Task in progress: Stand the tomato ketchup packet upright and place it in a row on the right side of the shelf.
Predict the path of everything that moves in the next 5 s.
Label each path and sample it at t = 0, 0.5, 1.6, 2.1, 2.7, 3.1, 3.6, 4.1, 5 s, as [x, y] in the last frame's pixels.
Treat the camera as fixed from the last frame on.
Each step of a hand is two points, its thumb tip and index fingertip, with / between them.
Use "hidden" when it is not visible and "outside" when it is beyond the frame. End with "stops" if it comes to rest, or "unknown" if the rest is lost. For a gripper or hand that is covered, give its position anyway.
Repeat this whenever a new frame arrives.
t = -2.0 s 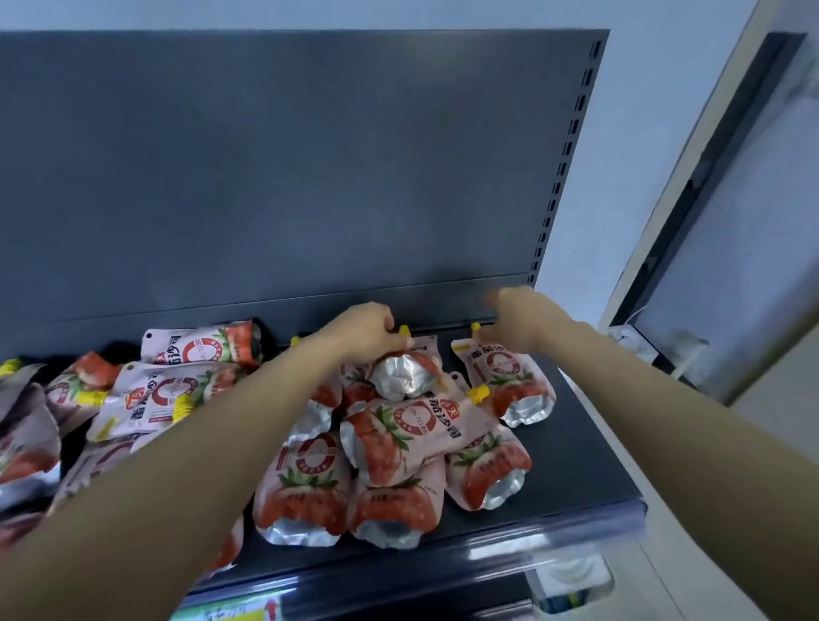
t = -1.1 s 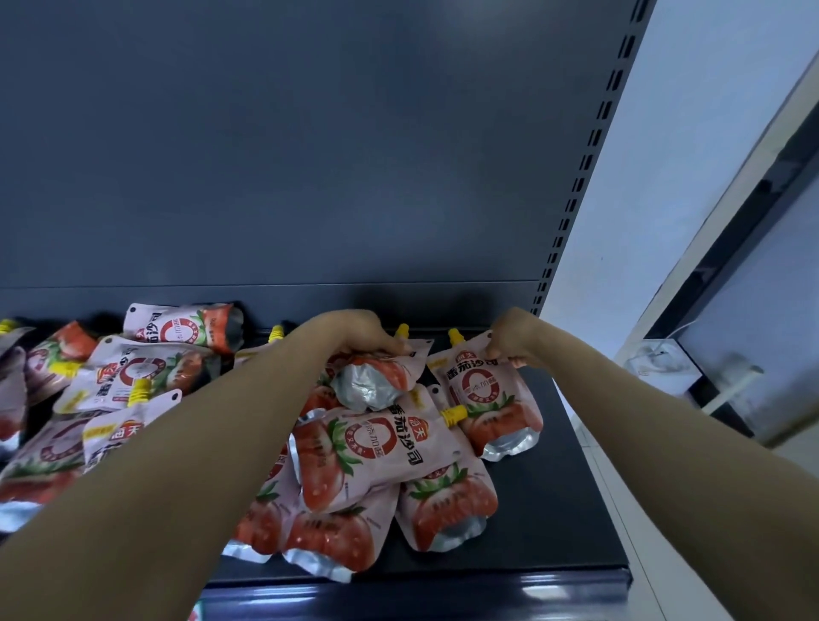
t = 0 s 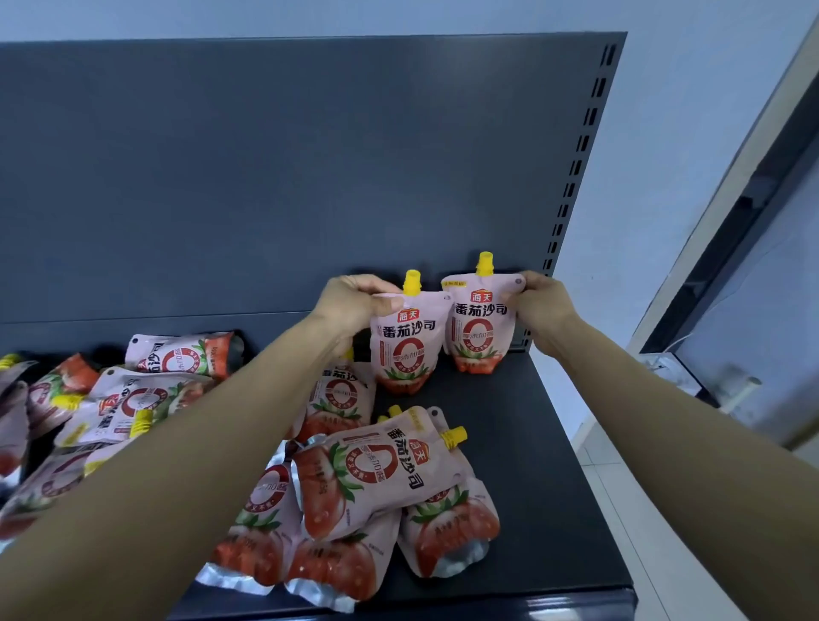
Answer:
pink ketchup pouch with yellow cap: [480, 320] [495, 316] [478, 299] stops
pink ketchup pouch with yellow cap: [408, 339] [442, 358] [479, 337] stops
pink ketchup pouch with yellow cap: [374, 470] [374, 470] [374, 470] [368, 467] [484, 447] [528, 473] [526, 459] [516, 430] [544, 384]
pink ketchup pouch with yellow cap: [448, 519] [448, 519] [448, 519] [448, 519] [448, 519] [448, 519] [448, 519] [450, 517] [509, 497]
left hand: [400, 309]/[404, 299] [431, 324]/[437, 324] [421, 368]/[427, 356] [363, 411]/[375, 401] [396, 418]/[400, 398] [417, 429]/[398, 415] [409, 432]/[413, 420] [434, 437]/[423, 429] [522, 397]/[521, 392]
right hand: [506, 296]/[497, 290] [515, 302]/[512, 293] [439, 406]/[492, 430] [412, 466]/[437, 443] [509, 394]/[505, 366] [541, 419]/[537, 396] [544, 401]/[526, 375] [541, 368]/[515, 352] [551, 366]/[538, 365]

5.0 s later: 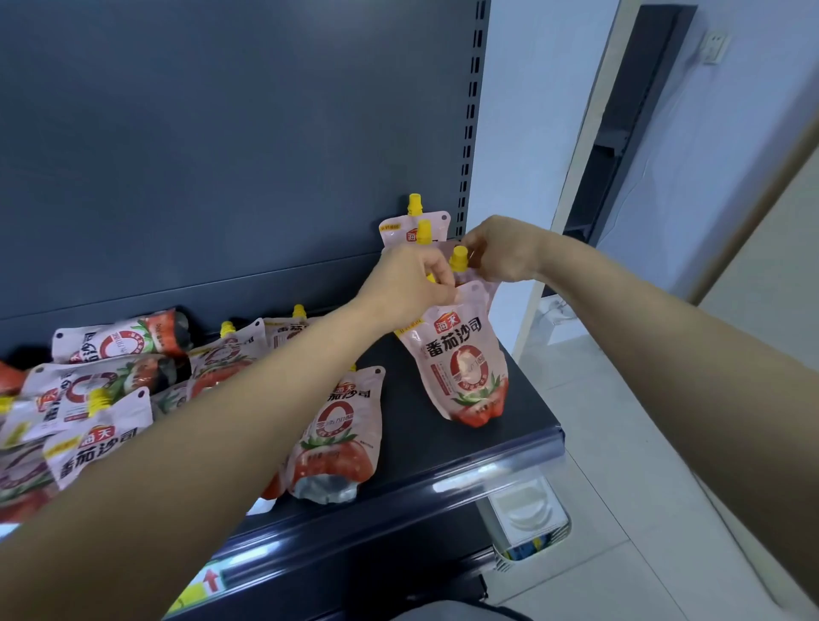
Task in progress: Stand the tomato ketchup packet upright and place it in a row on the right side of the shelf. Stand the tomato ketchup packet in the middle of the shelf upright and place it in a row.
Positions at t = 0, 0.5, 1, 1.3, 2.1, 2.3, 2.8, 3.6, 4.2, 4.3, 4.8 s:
pink ketchup pouch with yellow cap: [472, 275] [471, 277] [449, 297] stops
pink ketchup pouch with yellow cap: [459, 353] [463, 358] [484, 355] [493, 363] [482, 366] [479, 365] [478, 346] stops
pink ketchup pouch with yellow cap: [289, 332] [289, 332] [289, 332] [289, 332] [289, 332] [289, 332] [289, 332] [289, 332] [297, 355] [297, 354] [292, 321]
pink ketchup pouch with yellow cap: [337, 435] [337, 435] [337, 435] [337, 435] [337, 435] [337, 435] [337, 435] [338, 436] [342, 434] [345, 433] [356, 399]
left hand: [458, 293]/[457, 289] [470, 310]/[459, 295] [468, 308]/[468, 311] [471, 333]/[466, 334] [469, 322]/[464, 322] [469, 319]/[462, 318] [403, 309]/[404, 299] [264, 341]/[270, 330] [301, 324]/[280, 326] [303, 324]/[280, 337] [295, 296]/[288, 288]
right hand: [476, 270]/[466, 274] [495, 279]/[477, 279] [499, 256]/[463, 258] [474, 243]/[453, 242] [465, 239]/[444, 247] [462, 237]/[442, 245] [434, 230]/[416, 223] [333, 405]/[350, 385] [364, 383]/[360, 380] [368, 381]/[363, 380] [364, 326]/[363, 332]

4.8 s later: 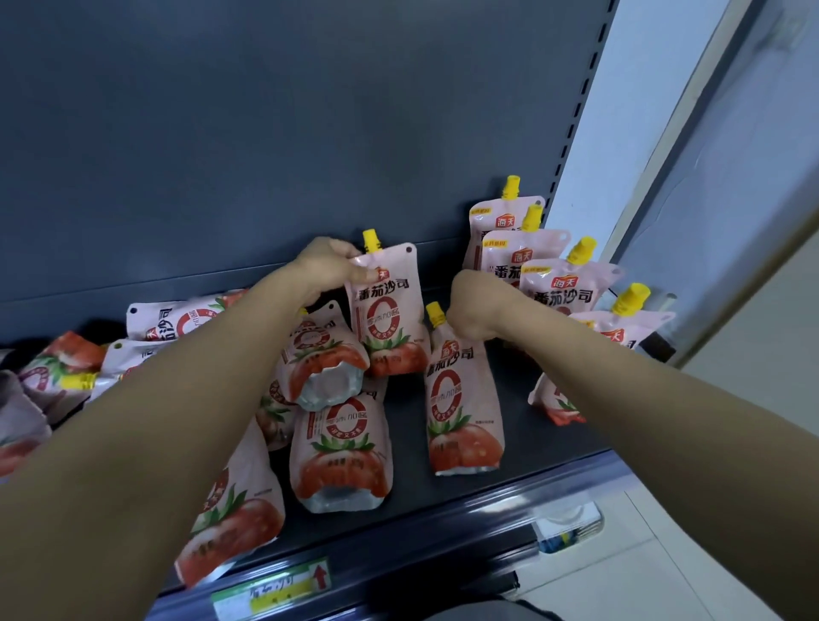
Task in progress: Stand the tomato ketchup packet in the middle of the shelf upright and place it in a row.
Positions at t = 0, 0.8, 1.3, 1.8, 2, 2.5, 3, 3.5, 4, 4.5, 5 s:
pink ketchup pouch with yellow cap: [388, 309] [395, 257] [392, 253] [396, 241] stops
pink ketchup pouch with yellow cap: [462, 396] [429, 299] [425, 299] [440, 289] stops
pink ketchup pouch with yellow cap: [322, 359] [322, 359] [322, 359] [322, 359] [319, 358] [312, 348] [344, 303] [413, 323] [440, 337] [454, 325] [427, 326]
pink ketchup pouch with yellow cap: [342, 444] [342, 444] [342, 444] [342, 444] [342, 444] [342, 444] [342, 444] [345, 444] [337, 409] [406, 415] [480, 415]
left hand: [380, 281]/[372, 272] [398, 235]/[397, 231] [364, 247]/[374, 233] [300, 279]/[303, 264] [260, 321]/[268, 305] [236, 345]/[245, 329] [286, 377]/[284, 360] [367, 421]/[322, 409] [350, 407]/[347, 382] [406, 403]/[408, 369] [477, 408]/[466, 364]
right hand: [462, 317]/[470, 325] [447, 257]/[448, 262] [458, 257]/[453, 253] [346, 297]/[358, 287] [302, 342]/[331, 353] [300, 360]/[302, 353] [332, 307]/[334, 280] [406, 317]/[409, 287] [441, 324]/[457, 298] [462, 281]/[452, 264] [498, 241]/[477, 232]

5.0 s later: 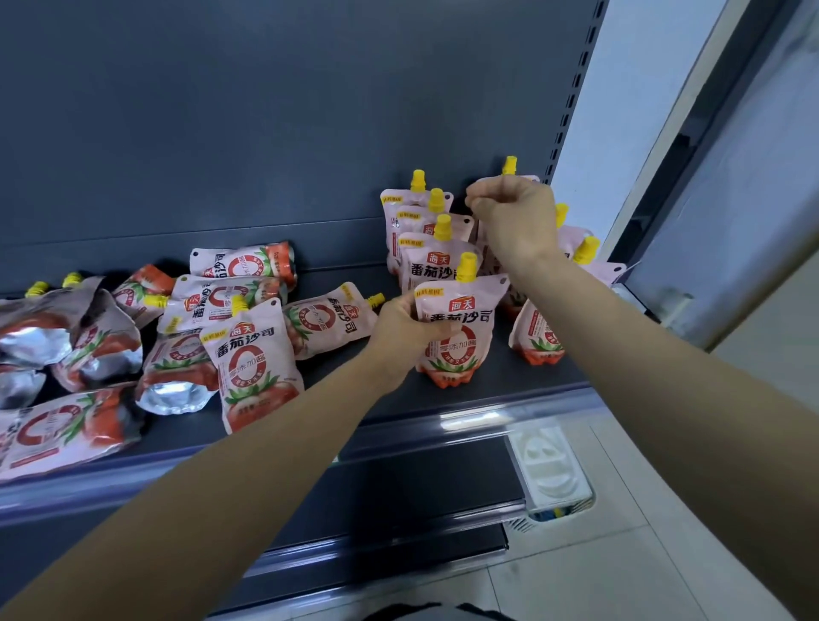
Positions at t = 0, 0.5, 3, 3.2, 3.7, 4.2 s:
pink ketchup pouch with yellow cap: [457, 328] [451, 323] [400, 305] stops
pink ketchup pouch with yellow cap: [328, 320] [328, 320] [308, 249] [317, 244] [313, 223] [313, 206]
pink ketchup pouch with yellow cap: [252, 365] [252, 365] [227, 328] [231, 320] [287, 294] [317, 263]
left hand: [458, 330]/[454, 300] [452, 322]/[442, 285] [238, 305]/[232, 286] [244, 297]/[230, 280] [292, 273]/[273, 259] [323, 248]/[295, 235]
right hand: [481, 197]/[467, 190] [465, 181]/[451, 177] [334, 231]/[332, 228] [342, 224]/[344, 223] [345, 196]/[343, 190] [352, 197]/[351, 197]

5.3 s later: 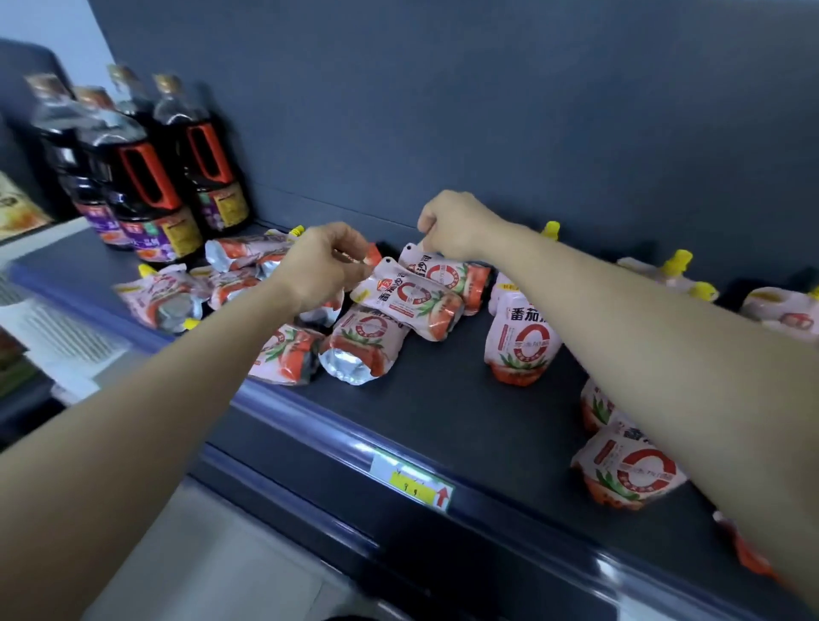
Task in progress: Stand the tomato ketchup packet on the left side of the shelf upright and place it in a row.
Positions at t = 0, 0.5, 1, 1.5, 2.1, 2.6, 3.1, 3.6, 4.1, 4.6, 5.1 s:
pink ketchup pouch with yellow cap: [409, 300] [411, 302] [418, 269] [416, 256] [407, 287] [461, 360] [495, 374] [269, 210] stops
pink ketchup pouch with yellow cap: [363, 343] [363, 343] [365, 341] [372, 344] [378, 329] [388, 327] [441, 373] [513, 393] [511, 391] [506, 429] [506, 429]
left hand: [369, 271]/[368, 258] [330, 289]/[341, 274] [351, 298]/[355, 279] [385, 319]/[361, 307] [378, 300]/[375, 288] [391, 300]/[393, 283] [430, 357]/[413, 348] [508, 376]/[490, 376] [474, 351]/[478, 332] [348, 238]/[356, 207] [289, 205]/[306, 184]
right hand: [425, 248]/[429, 239] [384, 305]/[399, 270] [430, 237]/[424, 237] [450, 233]/[451, 220] [465, 251]/[459, 242] [540, 322]/[540, 322] [566, 326]/[563, 325] [617, 316]/[596, 316] [581, 269]/[569, 260] [417, 201]/[429, 173] [389, 211]/[397, 197]

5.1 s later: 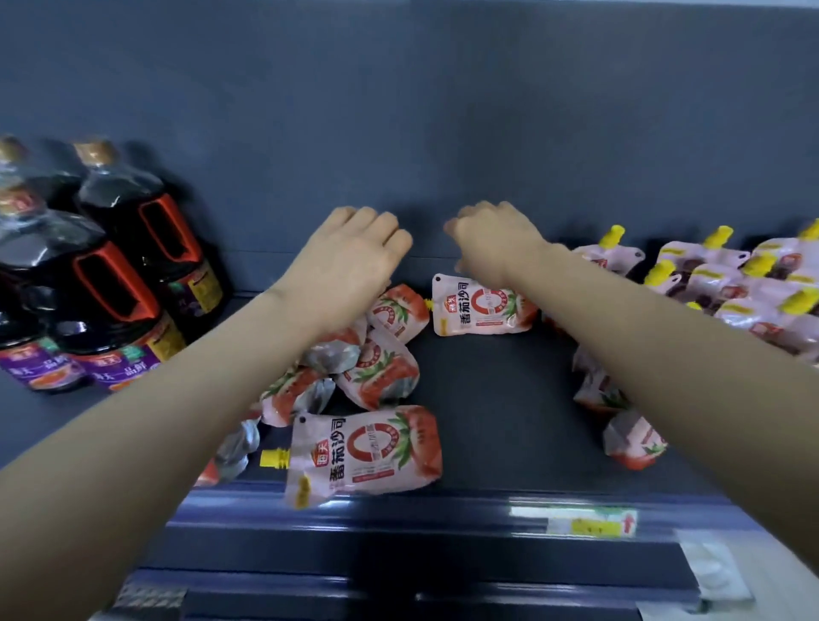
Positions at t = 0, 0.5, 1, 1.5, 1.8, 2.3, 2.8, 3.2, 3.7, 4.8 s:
pink ketchup pouch with yellow cap: [484, 307] [480, 307] [480, 335] [456, 281] [462, 279] [465, 280] [485, 277] [502, 270] [493, 252] [493, 252]
pink ketchup pouch with yellow cap: [335, 346] [335, 346] [335, 346] [330, 331] [329, 334] [331, 332] [357, 294] [457, 300] [494, 307] [496, 343]
left hand: [366, 277]/[381, 248] [346, 304]/[359, 281] [342, 314]/[339, 289] [342, 305]/[312, 319] [363, 307]/[333, 314] [358, 313]/[325, 310] [373, 266]/[364, 253] [454, 281]/[439, 273] [491, 286]/[490, 278] [319, 400]/[309, 351]
right hand: [464, 253]/[460, 235] [454, 329]/[462, 282] [455, 321]/[472, 311] [472, 252]/[474, 251] [470, 244]/[472, 248] [475, 249]/[479, 244] [499, 241]/[504, 241] [518, 219]/[515, 224] [556, 219]/[529, 220] [418, 329]/[399, 321]

